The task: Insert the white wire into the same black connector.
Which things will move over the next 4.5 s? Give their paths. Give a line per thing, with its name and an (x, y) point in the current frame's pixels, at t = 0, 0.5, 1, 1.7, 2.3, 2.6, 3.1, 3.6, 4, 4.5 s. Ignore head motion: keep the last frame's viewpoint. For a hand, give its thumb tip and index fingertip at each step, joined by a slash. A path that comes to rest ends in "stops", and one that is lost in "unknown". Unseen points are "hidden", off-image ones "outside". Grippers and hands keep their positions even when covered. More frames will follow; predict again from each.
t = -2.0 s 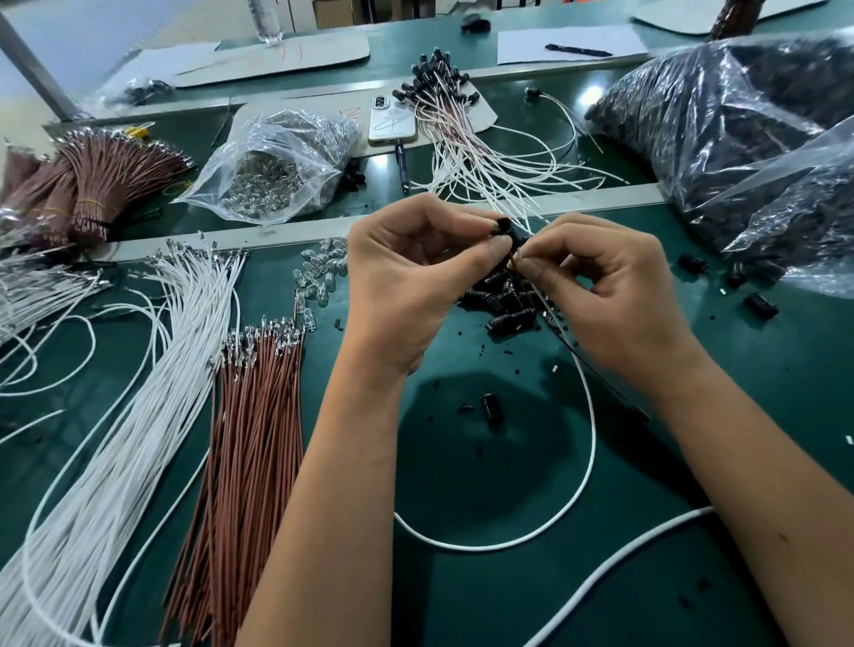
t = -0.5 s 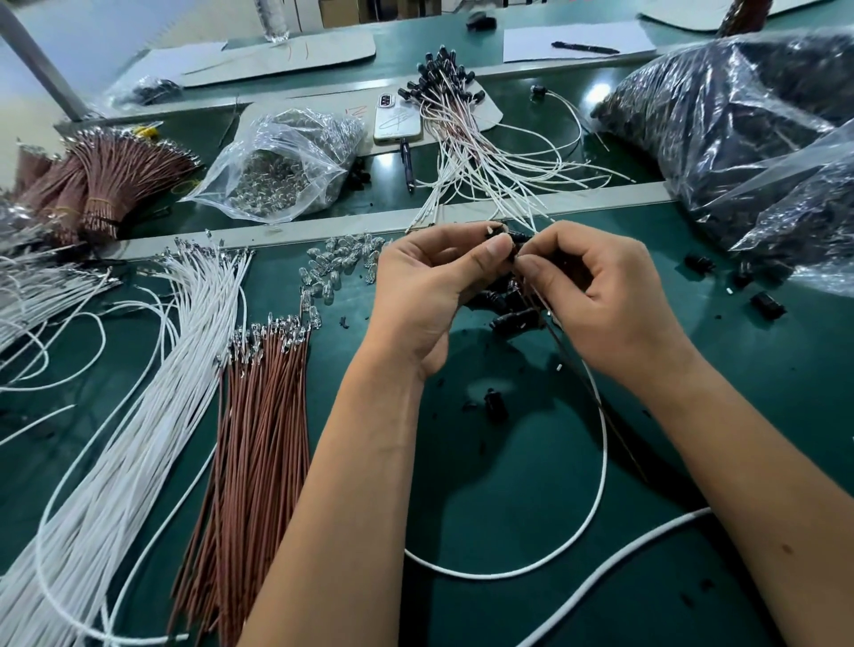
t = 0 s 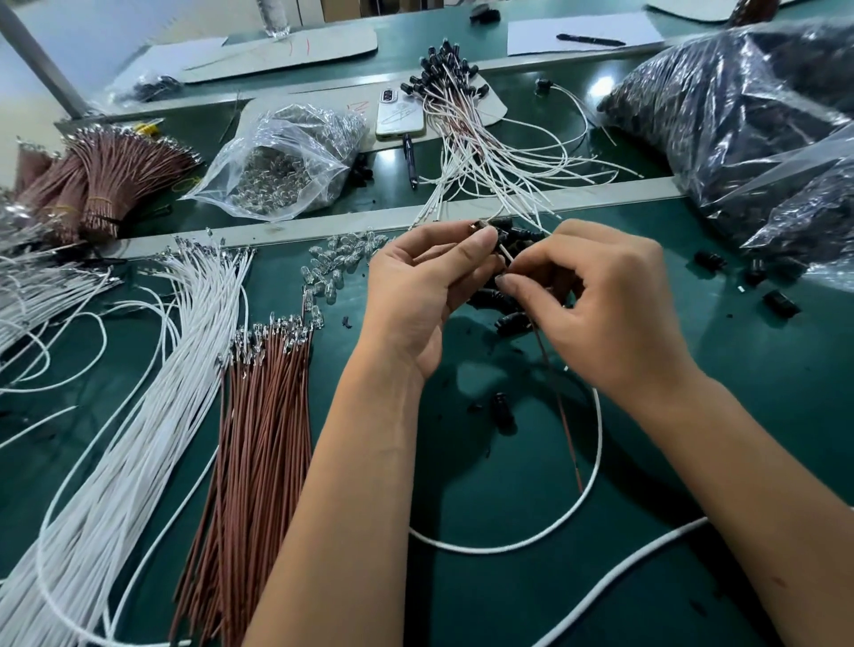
black connector: (486, 231) (498, 222) (503, 223) (504, 223) (517, 225) (516, 224) (519, 224) (534, 230) (539, 238) (543, 239)
thin white wire: (596, 460) (623, 427) (622, 427) (622, 422) (626, 421) stops
thin brown wire: (548, 367) (577, 370) (581, 376) (581, 369) (584, 366) (582, 361) (582, 357) (590, 373) stops
left hand: (492, 245)/(481, 237) (514, 248)/(498, 230) (520, 251)/(504, 228) (517, 255)/(505, 226) (528, 260)/(512, 233) (528, 258)/(513, 230) (529, 258)/(515, 226) (548, 267)/(530, 229) (553, 267)/(537, 231) (560, 265)/(540, 229)
right hand: (503, 276)/(515, 274) (527, 258)/(534, 263) (527, 260)/(537, 264) (530, 256)/(535, 259) (530, 259)/(537, 264) (529, 261)/(537, 263) (529, 257)/(537, 259) (546, 246)/(544, 254) (550, 246)/(543, 251) (544, 249)/(533, 270)

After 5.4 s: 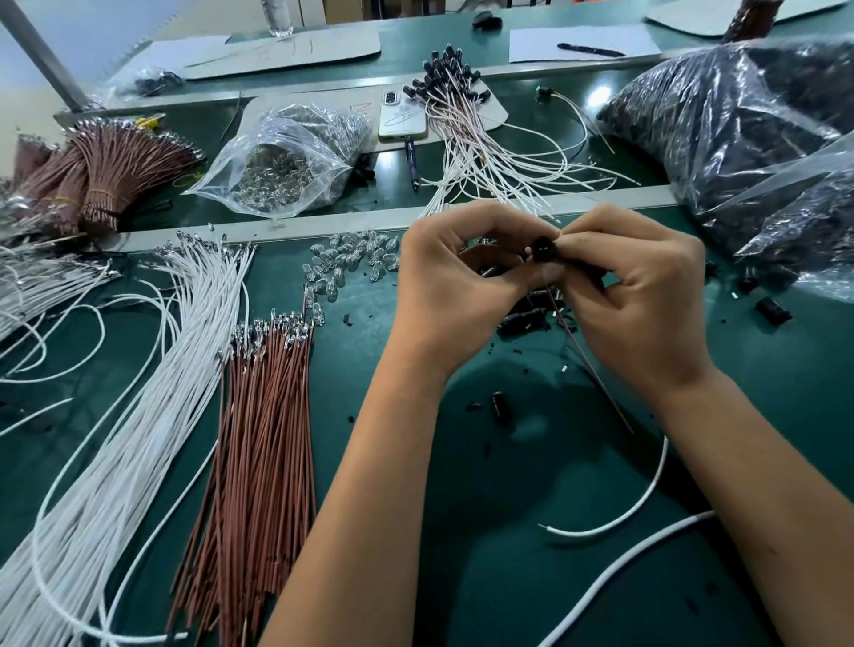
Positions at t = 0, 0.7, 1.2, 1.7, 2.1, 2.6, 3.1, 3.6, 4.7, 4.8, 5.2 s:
black connector: (542, 251) (527, 263) (513, 240) (282, 239) (330, 220) (483, 252) (483, 254) (483, 259) (502, 263) stops
thin white wire: (664, 446) (661, 474) (664, 470) (512, 361) (506, 383) (562, 434) (561, 439) (561, 441) (559, 459) stops
thin brown wire: (578, 350) (577, 362) (577, 371) (401, 329) (404, 377) hidden hidden hidden hidden hidden hidden
small clear bulb: hidden hidden hidden hidden (392, 256) (516, 240) (508, 242) (500, 255) (514, 260) stops
left hand: (555, 275)/(547, 242) (535, 284)/(522, 260) (528, 265)/(508, 243) (303, 233)/(312, 249) (349, 230)/(352, 223) (489, 272)/(492, 235) (496, 270)/(508, 232) (494, 272)/(502, 239) (493, 286)/(491, 253) stops
right hand: (562, 254)/(547, 250) (544, 270)/(547, 301) (534, 260)/(533, 279) (384, 260)/(367, 247) (384, 235)/(388, 227) (529, 238)/(524, 226) (524, 236)/(526, 231) (515, 253)/(519, 249) (514, 269)/(518, 262) (517, 270)/(523, 266) (521, 275)/(525, 270)

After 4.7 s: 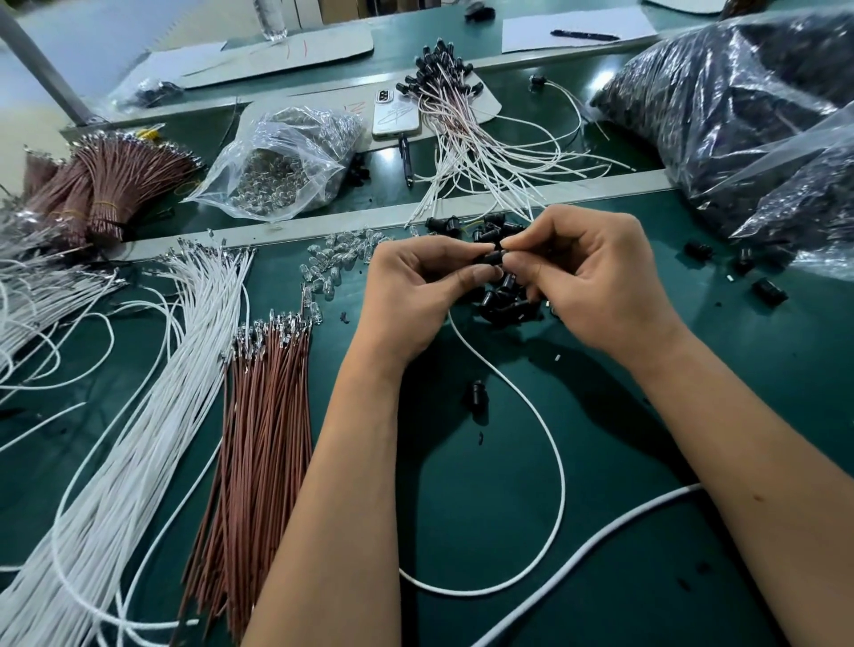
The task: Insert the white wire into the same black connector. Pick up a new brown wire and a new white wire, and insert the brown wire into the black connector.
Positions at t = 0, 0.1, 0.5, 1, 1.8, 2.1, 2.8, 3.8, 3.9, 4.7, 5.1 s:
black connector: (492, 256) (495, 258) (498, 258) (498, 265) (503, 252) (504, 255) (504, 235) outside (450, 31) hidden hidden
thin white wire: (554, 447) (554, 447) (550, 452) (553, 463) (558, 468) (555, 468) (567, 463) (515, 120) (502, 119) (495, 149) hidden
left hand: (485, 278)/(482, 246) (486, 279)/(483, 248) (490, 277)/(486, 248) (495, 284)/(492, 257) (499, 273)/(498, 254) (499, 270)/(496, 256) (496, 251)/(494, 244) (524, 160)/(544, 165) (508, 156)/(528, 148) (454, 173)/(470, 159) (419, 280)/(405, 270)
right hand: (504, 261)/(508, 254) (507, 262)/(512, 258) (512, 267)/(515, 262) (512, 273)/(514, 269) (516, 239)/(515, 244) (512, 239)/(521, 255) (528, 209)/(506, 228) (482, 65)/(473, 86) (479, 78)/(468, 85) (481, 100)/(477, 103) (446, 248)/(448, 248)

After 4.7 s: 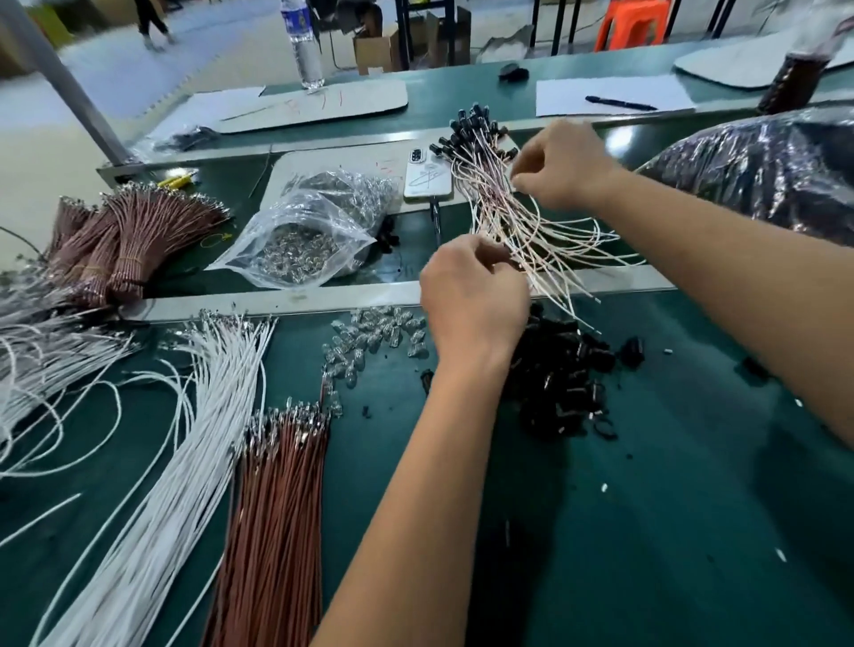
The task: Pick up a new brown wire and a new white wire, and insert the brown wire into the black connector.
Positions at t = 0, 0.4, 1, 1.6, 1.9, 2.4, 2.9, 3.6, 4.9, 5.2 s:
black connector: (427, 382) hidden hidden hidden hidden hidden (511, 353) (520, 346) (531, 342) (539, 351)
black connector: (512, 534) (512, 534) (503, 472) (474, 403) stops
thin brown wire: hidden hidden hidden (313, 531) (319, 463) (546, 288) (596, 300) (677, 321) (666, 290) (702, 349)
left hand: (494, 268)/(512, 253) (448, 374)/(433, 361) (409, 370)/(422, 351) (244, 351)/(249, 332) (261, 348)/(254, 339) (516, 342)/(509, 327) (517, 340)/(507, 330) (527, 373)/(503, 346) (524, 365)/(515, 354) (542, 375)/(528, 361)
right hand: (521, 180)/(516, 181) (482, 348)/(484, 348) (507, 474)/(509, 443) (288, 450)/(318, 454) (312, 391)/(327, 403) (564, 232)/(567, 264) (524, 378)/(531, 391) (565, 337)/(567, 342) (576, 340)/(560, 330) (550, 339)/(553, 349)

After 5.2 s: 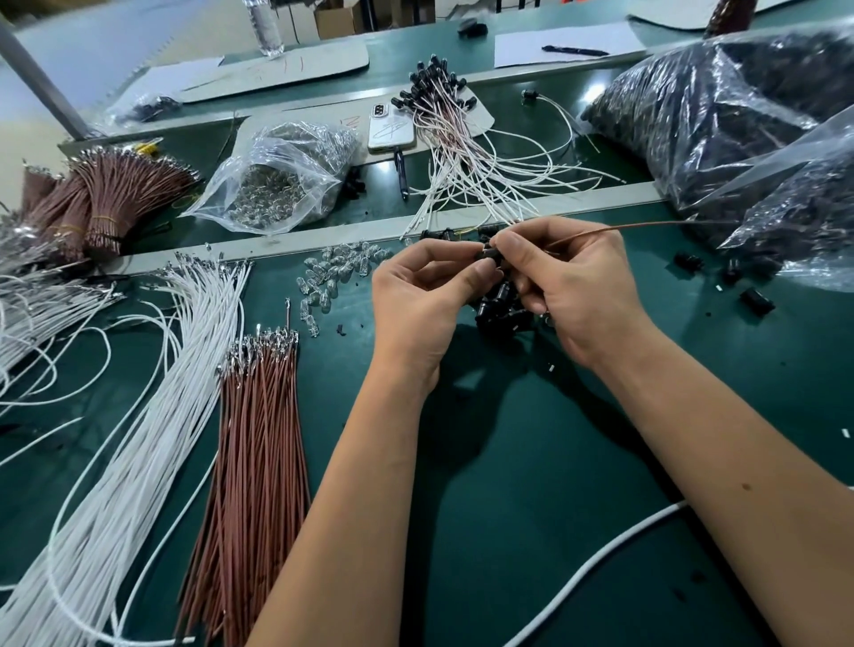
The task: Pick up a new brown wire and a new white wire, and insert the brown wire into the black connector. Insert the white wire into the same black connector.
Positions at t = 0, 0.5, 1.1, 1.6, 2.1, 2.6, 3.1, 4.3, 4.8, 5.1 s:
black connector: (490, 255) (472, 249) (475, 245) (491, 244) (514, 267) (444, 230) (411, 224) (230, 276) (153, 326) (206, 299)
thin brown wire: (621, 227) (622, 219) (623, 216) (616, 218) (581, 164) (425, 217) (343, 204) hidden hidden hidden
left hand: (491, 272)/(479, 259) (471, 266)/(461, 245) (464, 252)/(457, 235) (480, 249)/(479, 249) (510, 267)/(498, 267) (456, 242)/(447, 240) (423, 223)/(412, 227) (255, 278)/(243, 289) (192, 330)/(182, 328) (225, 318)/(208, 313)
right hand: (496, 239)/(498, 245) (537, 229)/(520, 211) (523, 224)/(524, 219) (503, 236)/(511, 229) (507, 228)/(486, 240) (481, 247)/(476, 240) (456, 285)/(468, 300) (281, 293)/(289, 318) (196, 300)/(191, 303) (208, 227)/(207, 237)

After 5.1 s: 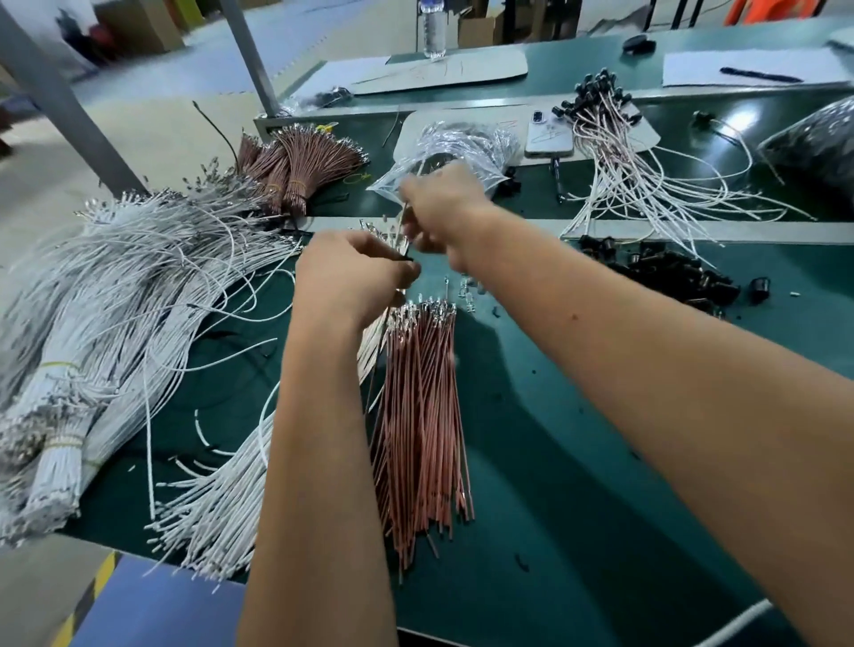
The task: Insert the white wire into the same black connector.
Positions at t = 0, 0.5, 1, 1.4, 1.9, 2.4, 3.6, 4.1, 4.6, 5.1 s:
black connector: (404, 260) (518, 253) (636, 246) (652, 276) (668, 285) (678, 289) (677, 296) (677, 295) (685, 300) (701, 295)
thin brown wire: hidden (601, 330) (637, 375) (651, 421) (665, 429) (667, 416) (657, 421) (647, 421) (632, 430) (677, 440)
thin white wire: (399, 237) (635, 195) (742, 221) (792, 210) (802, 199) (834, 188) (797, 185) (791, 191) (797, 204) (812, 213)
left hand: (413, 280)/(404, 273) (665, 151)/(669, 165) (642, 248)/(638, 242) (653, 292)/(649, 282) (678, 302)/(663, 288) (682, 314)/(670, 291) (683, 315)/(678, 292) (683, 310)/(670, 293) (684, 316)/(676, 298) (688, 302)/(693, 288)
right hand: (408, 201)/(407, 209) (664, 178)/(632, 224) (718, 260)/(705, 267) (745, 259)/(736, 242) (710, 265)/(727, 251) (726, 251)/(751, 239) (714, 266)/(727, 250) (692, 278)/(709, 271) (690, 283)/(715, 279) (712, 265)/(729, 266)

